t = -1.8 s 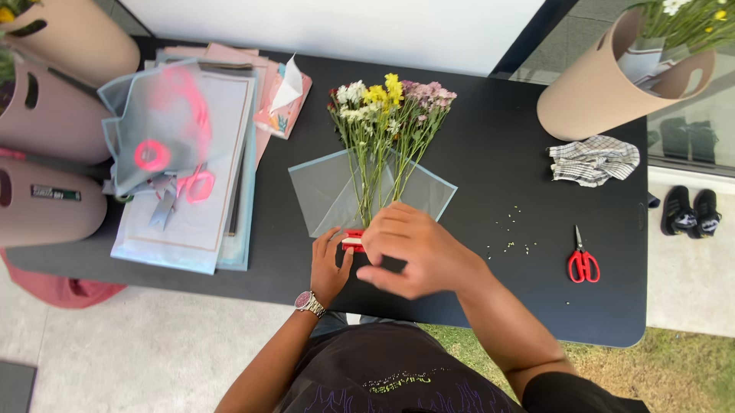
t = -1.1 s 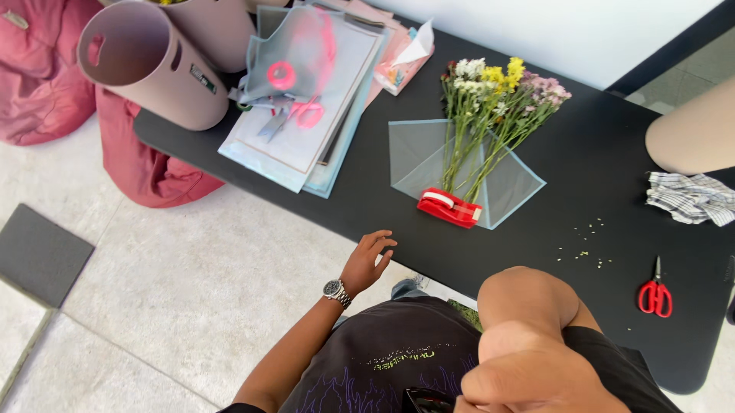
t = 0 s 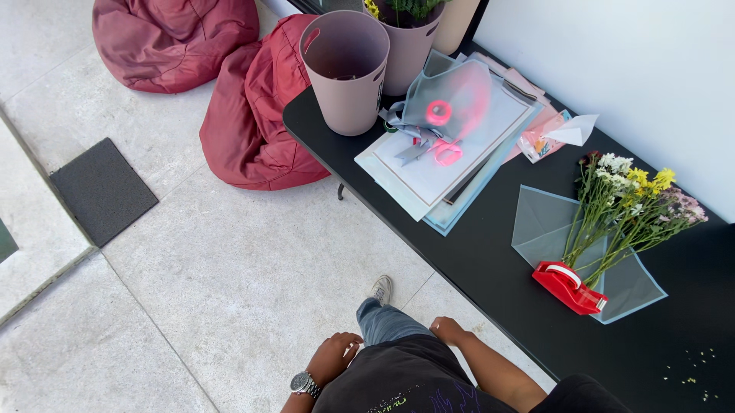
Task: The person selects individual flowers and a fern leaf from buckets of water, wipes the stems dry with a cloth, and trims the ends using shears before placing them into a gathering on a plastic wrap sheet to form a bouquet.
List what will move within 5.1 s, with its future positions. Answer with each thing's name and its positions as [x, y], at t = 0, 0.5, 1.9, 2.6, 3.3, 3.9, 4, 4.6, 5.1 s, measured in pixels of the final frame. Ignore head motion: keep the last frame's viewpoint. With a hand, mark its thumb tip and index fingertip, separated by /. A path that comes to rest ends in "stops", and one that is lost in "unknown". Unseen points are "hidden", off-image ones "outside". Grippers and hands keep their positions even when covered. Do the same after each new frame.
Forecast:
left hand: [359, 344]/[363, 343] [353, 275]/[348, 267] [317, 20]/[320, 18] outside outside outside outside outside outside
right hand: [428, 327]/[429, 331] [404, 278]/[407, 285] outside [405, 29]/[407, 32] outside/[413, 9] outside outside outside outside

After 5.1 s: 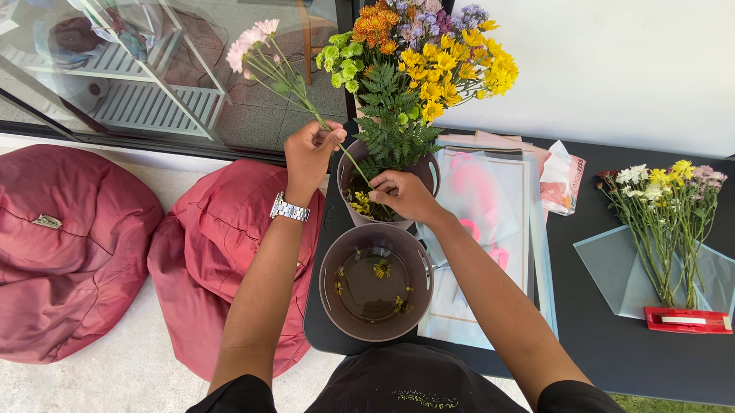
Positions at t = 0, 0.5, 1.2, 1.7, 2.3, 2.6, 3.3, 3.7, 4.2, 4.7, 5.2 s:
pale pink flower stem: [308, 106] [321, 110] [290, 125] [306, 134] [588, 254] outside outside outside outside outside outside
left hand: [340, 127]/[339, 125] [349, 133]/[349, 130] [323, 139]/[324, 126] [342, 151]/[344, 138] [597, 304]/[607, 287] outside outside outside outside outside outside
right hand: [370, 195]/[368, 187] [378, 194]/[373, 183] [387, 183]/[386, 165] [416, 191]/[409, 190] [572, 362]/[569, 355] outside outside outside outside outside outside

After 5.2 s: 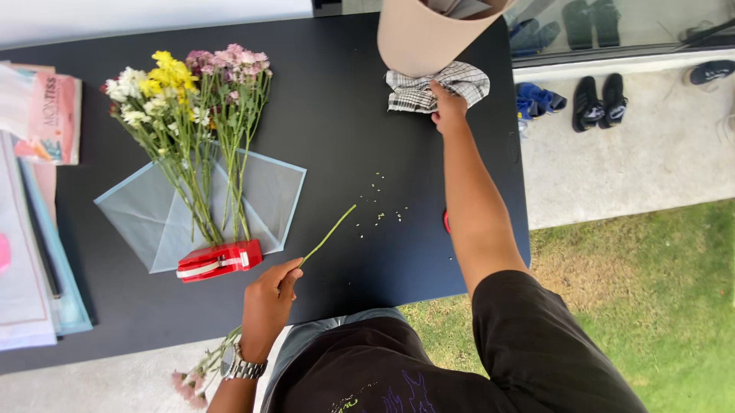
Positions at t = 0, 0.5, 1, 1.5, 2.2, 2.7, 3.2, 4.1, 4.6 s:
pale pink flower stem: [270, 298] [281, 296] [264, 344] [223, 404] [272, 357] [306, 324] [322, 284] [341, 237] [336, 248]
checkered cloth: [436, 88] [377, 219] [239, 369] outside outside [358, 260] [436, 110] stops
red-handled shears: [447, 220] [447, 220] [447, 220] [447, 220] [447, 220] [447, 220] [447, 220] [423, 206] [411, 218]
left hand: [294, 272]/[301, 258] [296, 290]/[301, 279] [262, 342]/[266, 341] [239, 398]/[243, 397] [266, 361]/[274, 373] [309, 318]/[320, 314] [334, 275]/[340, 275] [343, 229]/[352, 221] [340, 245]/[350, 229]
right hand: [435, 78]/[448, 99] [412, 248]/[408, 229] [299, 318]/[272, 288] [274, 346]/[226, 340] [287, 376]/[301, 326] [421, 229]/[385, 201] [487, 90]/[471, 114] [423, 223]/[423, 213] [420, 215]/[399, 233]

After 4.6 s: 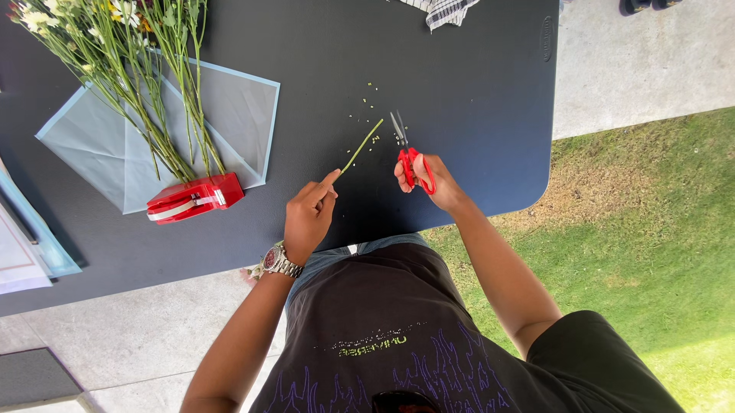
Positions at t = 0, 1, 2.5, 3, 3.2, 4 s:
pale pink flower stem: [322, 195] [312, 212] [309, 219] [306, 226] [307, 228] [278, 237]
red-handled shears: [409, 158] [404, 166] [391, 191] [394, 191] [394, 186] [455, 131]
left hand: [326, 190]/[337, 171] [329, 202]/[342, 179] [362, 175]/[366, 172] [365, 173]/[368, 171] [366, 168]/[369, 169] [354, 181]/[353, 180]
right hand: [420, 153]/[396, 173] [400, 172]/[401, 185] [385, 202]/[396, 205] [389, 198]/[402, 207] [385, 192]/[401, 206] [451, 145]/[468, 135]

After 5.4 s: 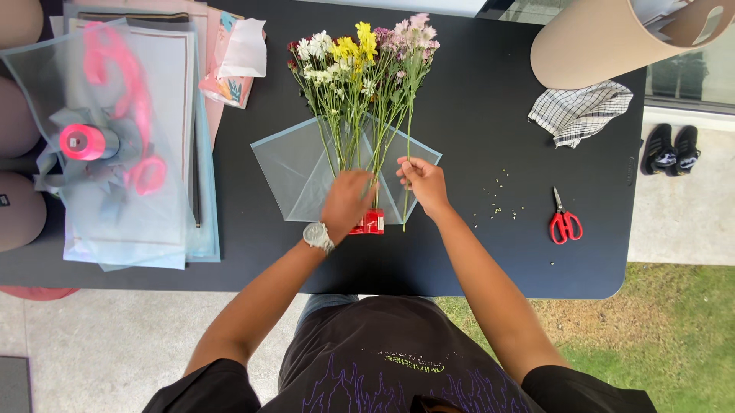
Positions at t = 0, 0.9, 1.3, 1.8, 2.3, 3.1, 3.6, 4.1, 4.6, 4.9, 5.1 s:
pale pink flower stem: [410, 124] [414, 107] hidden hidden hidden hidden hidden hidden hidden hidden hidden
bunch of pink flowers: [395, 98] [411, 89] [414, 91] [423, 88] [419, 98] stops
bunch of yellow flowers: [357, 98] [349, 85] [364, 93] [353, 94] [366, 101] [366, 98] [386, 91] [396, 82] [405, 78] [402, 101] [400, 101]
bunch of white flowers: [328, 101] [324, 87] [332, 91] [327, 90] [334, 94] [324, 92] [320, 90] [327, 98] stops
left hand: [384, 192]/[380, 182] [344, 147]/[341, 148] [368, 146]/[354, 134] [355, 141]/[349, 144] [347, 140]/[325, 134] [333, 148]/[330, 143] [321, 137]/[326, 137] [350, 145]/[340, 141] [342, 137]/[337, 143] [352, 139]/[324, 133] [342, 141]/[323, 132]
right hand: [404, 162]/[399, 160] [395, 142]/[398, 148] [404, 137]/[398, 149] [406, 137]/[403, 143] [359, 142]/[374, 141] [359, 134]/[364, 136] [368, 131]/[363, 133] [377, 129]/[366, 131] [369, 128]/[376, 133] [355, 129]/[383, 130] [369, 140]/[377, 146]

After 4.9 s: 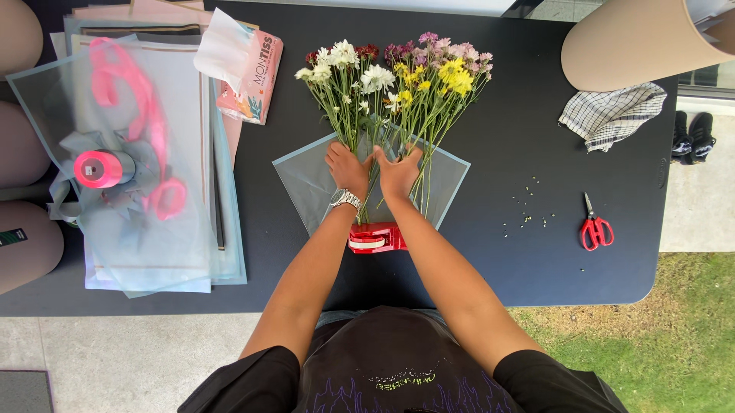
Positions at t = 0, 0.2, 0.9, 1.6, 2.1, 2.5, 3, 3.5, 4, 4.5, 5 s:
bunch of yellow flowers: [432, 118] [427, 116] [407, 100] [399, 117] stops
bunch of white flowers: [348, 112] [347, 109] [335, 113] [342, 117] [340, 114] [379, 120] [343, 122] [352, 123] [353, 119] [366, 123] [360, 118]
left hand: [375, 154]/[346, 150] [364, 156]/[344, 149] [348, 159]/[334, 158] [349, 155]/[344, 156] [350, 165]/[341, 159] [343, 164]/[337, 157] [331, 147]/[334, 151] [344, 148]/[341, 147] [343, 147]/[338, 147] [338, 153]/[333, 149] [338, 158]/[336, 151]
right hand: [380, 145]/[408, 145] [392, 154]/[400, 160] [391, 151]/[386, 153] [380, 161]/[391, 149] [359, 159]/[359, 164] [355, 155]/[358, 161] [339, 158]/[349, 173] [350, 159]/[355, 173] [355, 153]/[353, 154] [362, 153]/[365, 159] [341, 155]/[354, 151]

